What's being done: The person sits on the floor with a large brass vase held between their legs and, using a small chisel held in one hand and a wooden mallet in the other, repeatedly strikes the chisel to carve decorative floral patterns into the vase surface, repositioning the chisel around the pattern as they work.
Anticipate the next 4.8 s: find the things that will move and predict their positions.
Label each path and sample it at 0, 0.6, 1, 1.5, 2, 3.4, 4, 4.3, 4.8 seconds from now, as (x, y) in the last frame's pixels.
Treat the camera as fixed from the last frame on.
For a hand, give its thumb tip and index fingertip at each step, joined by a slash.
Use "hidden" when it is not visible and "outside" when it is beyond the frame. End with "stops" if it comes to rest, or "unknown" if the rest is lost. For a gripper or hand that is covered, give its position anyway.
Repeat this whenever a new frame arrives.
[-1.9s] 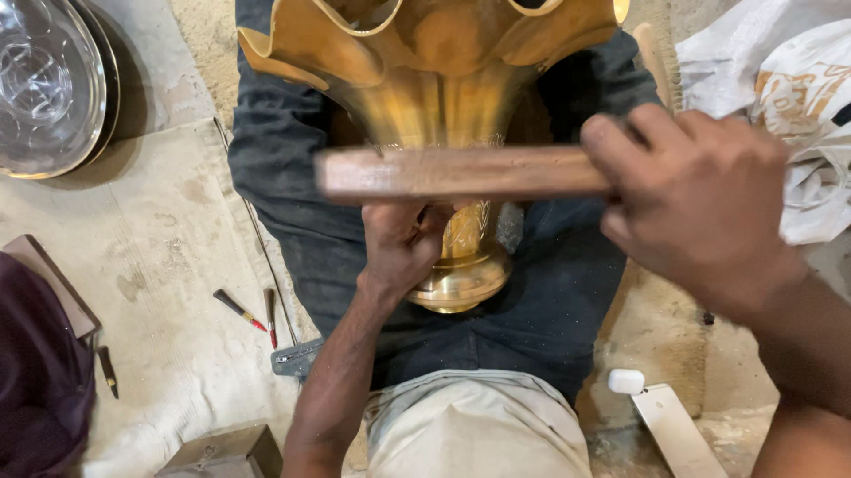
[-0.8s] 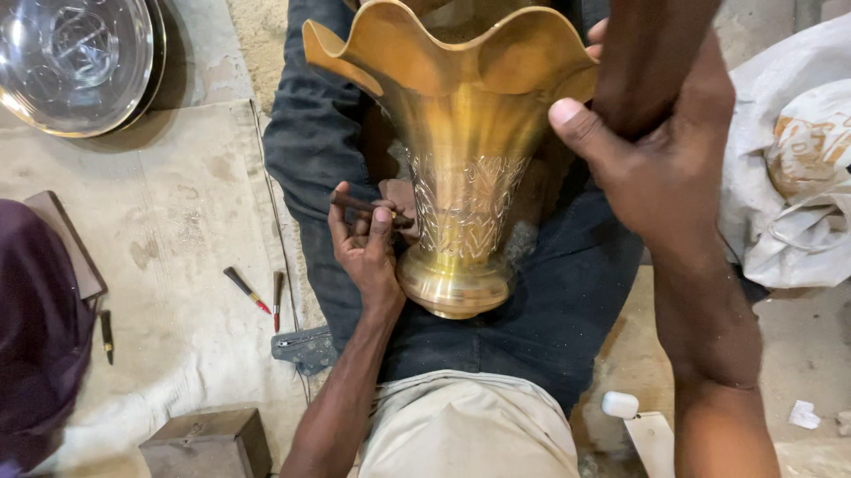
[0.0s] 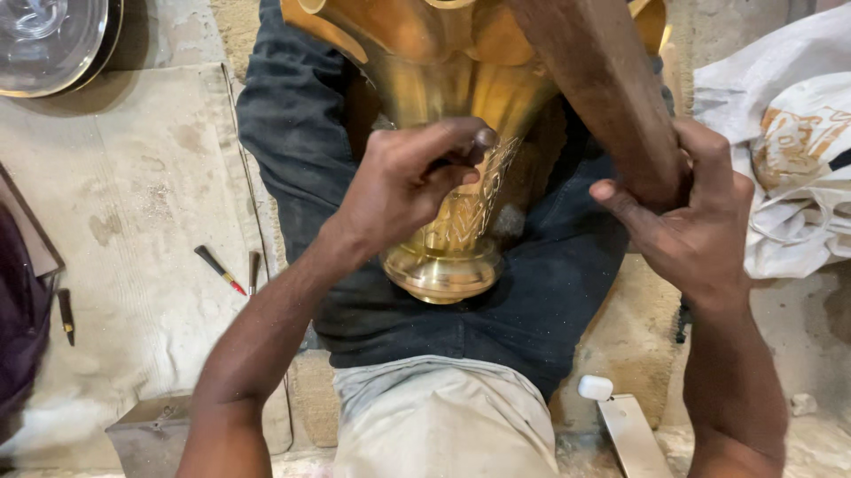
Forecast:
wooden mallet: (609, 93) (601, 112) (575, 124) (542, 128) (543, 124) (696, 95) (549, 123) (607, 90) (668, 84)
left hand: (474, 168)/(487, 132) (459, 168)/(487, 125) (451, 170)/(481, 141) (447, 167)/(482, 134) (459, 167)/(486, 133) (467, 162)/(491, 128) (446, 159)/(481, 132) (439, 162)/(481, 125) (451, 156)/(477, 127)
right hand: (593, 189)/(662, 135) (634, 169)/(667, 134) (627, 162)/(653, 117) (636, 158)/(628, 115) (642, 155)/(630, 118) (631, 150)/(653, 105) (640, 162)/(641, 111) (613, 148)/(635, 102) (610, 154)/(626, 100)

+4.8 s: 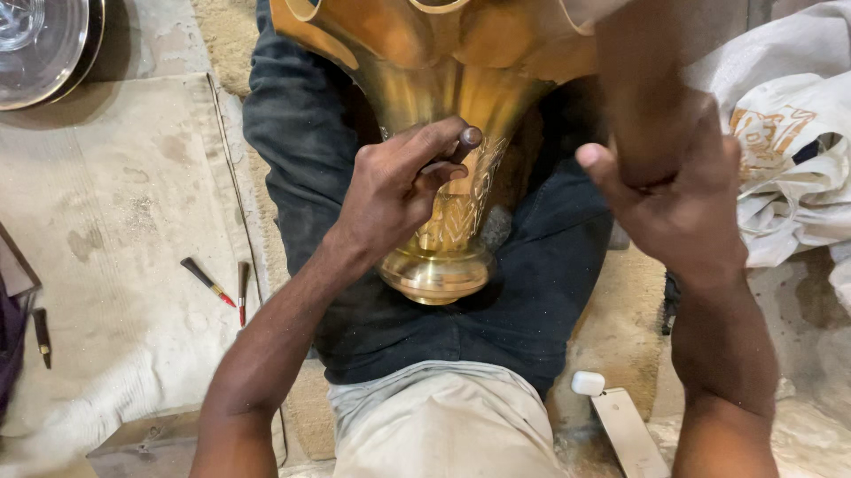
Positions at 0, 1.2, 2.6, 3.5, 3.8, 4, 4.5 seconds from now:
wooden mallet: (645, 86) (590, 100) (547, 121) (498, 153) (524, 125) (513, 146) (528, 134)
small metal chisel: (463, 145) (460, 147) (458, 171) (438, 179) (449, 169) (442, 181) (449, 171)
left hand: (440, 161)/(465, 131) (435, 163)/(456, 138) (448, 188)/(467, 159) (442, 194)/(444, 171) (440, 190)/(446, 164) (443, 191)/(454, 165) (446, 193)/(450, 167)
right hand: (594, 154)/(608, 102) (616, 157)/(614, 133) (560, 188)/(594, 174) (593, 177)/(586, 144) (595, 167)/(595, 133) (591, 179)/(585, 145) (590, 175)/(590, 145)

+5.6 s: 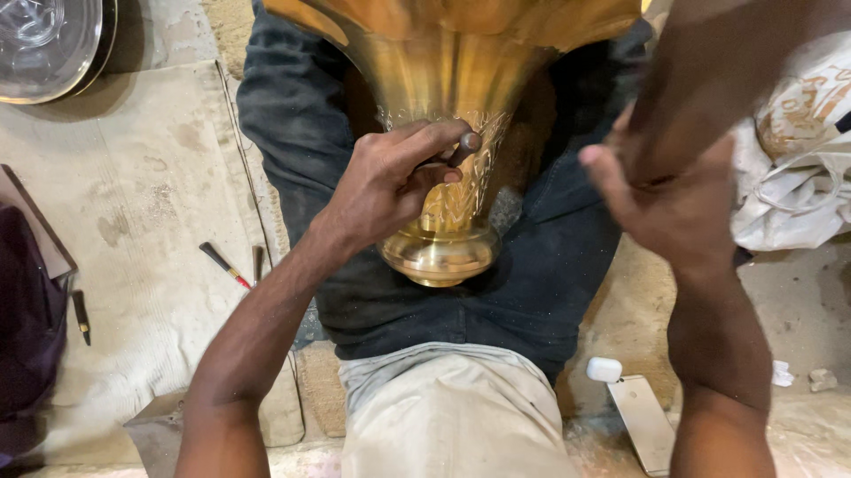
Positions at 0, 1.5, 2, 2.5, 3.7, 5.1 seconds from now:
wooden mallet: (705, 80) (545, 122) (471, 109) (533, 67) (556, 85) (515, 102)
small metal chisel: (463, 149) (402, 139) (404, 165) (465, 136) (462, 140) (442, 149)
left hand: (452, 170)/(469, 132) (428, 163)/(425, 134) (417, 174)/(409, 145) (464, 156)/(469, 110) (451, 161)/(459, 141) (461, 160)/(453, 122)
right hand: (606, 159)/(620, 122) (621, 179)/(622, 139) (597, 123)/(595, 91) (573, 145)/(609, 100) (599, 141)/(608, 97) (615, 133)/(621, 98)

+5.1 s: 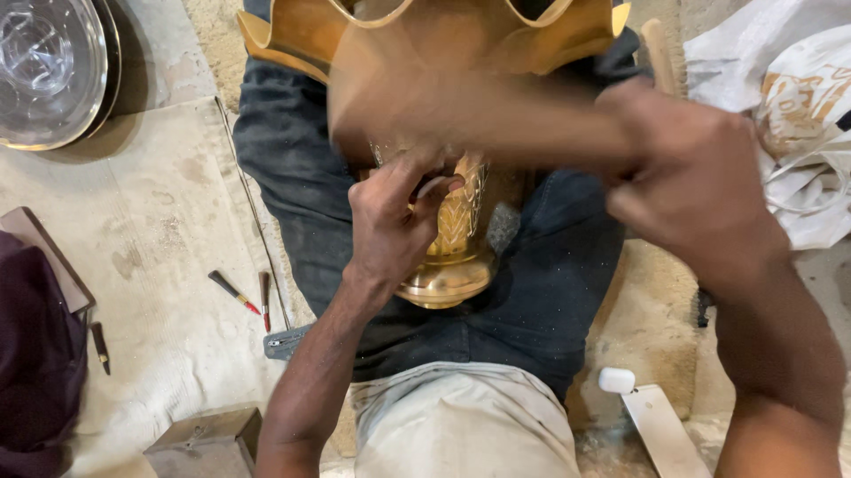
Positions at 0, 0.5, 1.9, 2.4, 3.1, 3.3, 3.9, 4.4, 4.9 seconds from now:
wooden mallet: (505, 119) (547, 95) (491, 163) (465, 165) (473, 169) (460, 161) (482, 159) (488, 147) (488, 143)
small metal chisel: (436, 170) (437, 163) (404, 205) (400, 211) (398, 212) (400, 209) (403, 210) (408, 203) (415, 193)
left hand: (456, 179)/(445, 143) (447, 180)/(438, 159) (432, 188)/(420, 175) (426, 195)/(415, 182) (428, 192)/(419, 179) (428, 194)/(422, 181) (440, 190)/(434, 175) (445, 188)/(436, 167) (447, 187)/(435, 161)
right hand: (608, 144)/(611, 110) (607, 139)/(616, 116) (617, 147)/(612, 119) (591, 161)/(580, 109) (593, 156)/(577, 106) (593, 163)/(578, 108) (621, 140)/(598, 102) (602, 147)/(581, 96) (602, 138)/(593, 101)

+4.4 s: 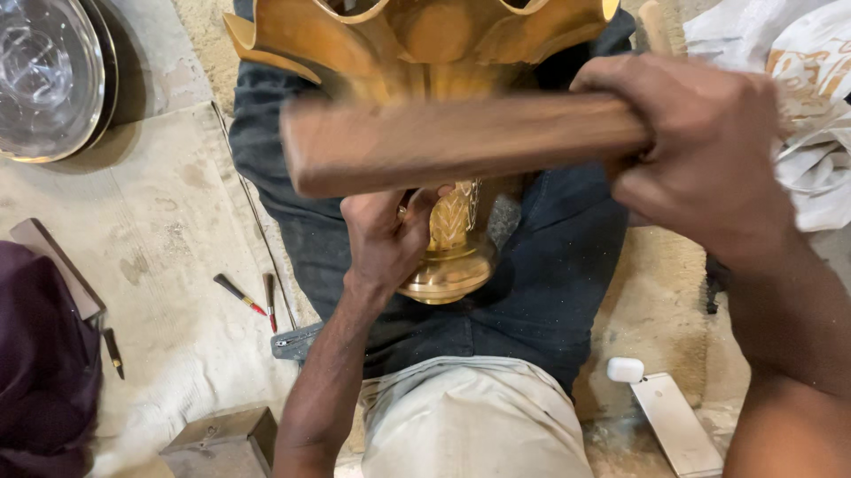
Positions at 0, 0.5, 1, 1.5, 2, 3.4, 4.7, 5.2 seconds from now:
wooden mallet: (485, 139) (485, 136) (491, 128) (599, 56) (592, 53) (516, 115) (531, 137) (522, 135)
small metal chisel: (407, 199) (414, 189) (429, 172) (432, 169) (435, 165) (445, 172) hidden hidden
left hand: (444, 183)/(434, 163) (446, 182)/(432, 156) (448, 184)/(435, 154) (438, 183)/(430, 157) (448, 185)/(436, 151) (450, 189)/(444, 159) outside (514, 451)/(557, 422)
right hand: (601, 134)/(577, 83) (601, 126)/(590, 88) (602, 125)/(600, 95) (604, 118)/(591, 79) (591, 126)/(590, 92) (604, 145)/(597, 115) (584, 191)/(590, 159) (566, 200)/(572, 164)

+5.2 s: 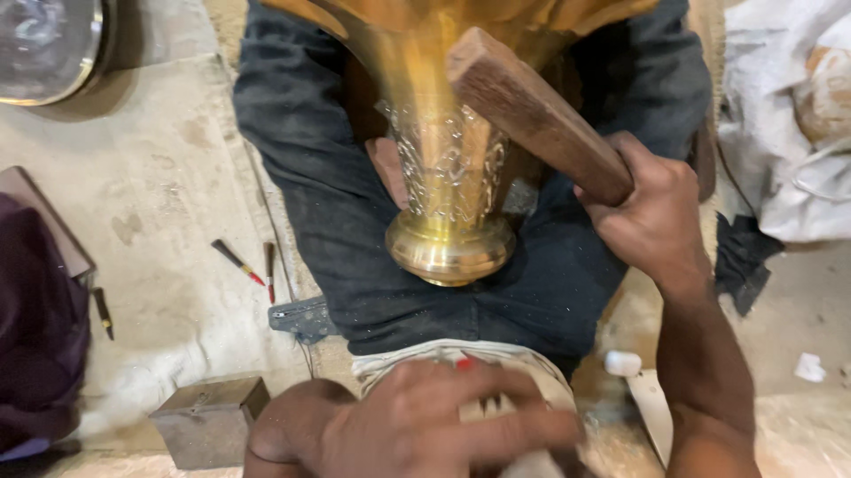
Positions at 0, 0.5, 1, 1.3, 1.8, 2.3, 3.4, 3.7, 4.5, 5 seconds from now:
large brass vase: (443, 106) (443, 106) (443, 106) (453, 98) (454, 87) (466, 87) (479, 68) (489, 66) (448, 74) (448, 74)
wooden mallet: (543, 117) (569, 100) (701, 70) (704, 32) (743, 10) outside outside outside (584, 59) (539, 73)
small metal chisel: hidden (412, 148) (388, 147) (366, 195) (332, 168) (359, 168) (360, 159) (376, 158) (492, 103) (476, 123)
left hand: (518, 437)/(565, 413) (444, 184)/(431, 135) (415, 168)/(393, 124) (388, 196)/(351, 171) (361, 170)/(316, 145) (387, 170)/(346, 145) (392, 161)/(351, 136) (404, 163)/(362, 136) (495, 134)/(492, 93) (466, 129)/(484, 98)
right hand: (581, 189)/(592, 152) (561, 198)/(616, 143) (615, 112)/(669, 72) (648, 39)/outside (638, 63)/outside (666, 60)/outside (659, 26)/outside (670, 35)/outside (653, 123)/(689, 52) (666, 105)/(651, 30)

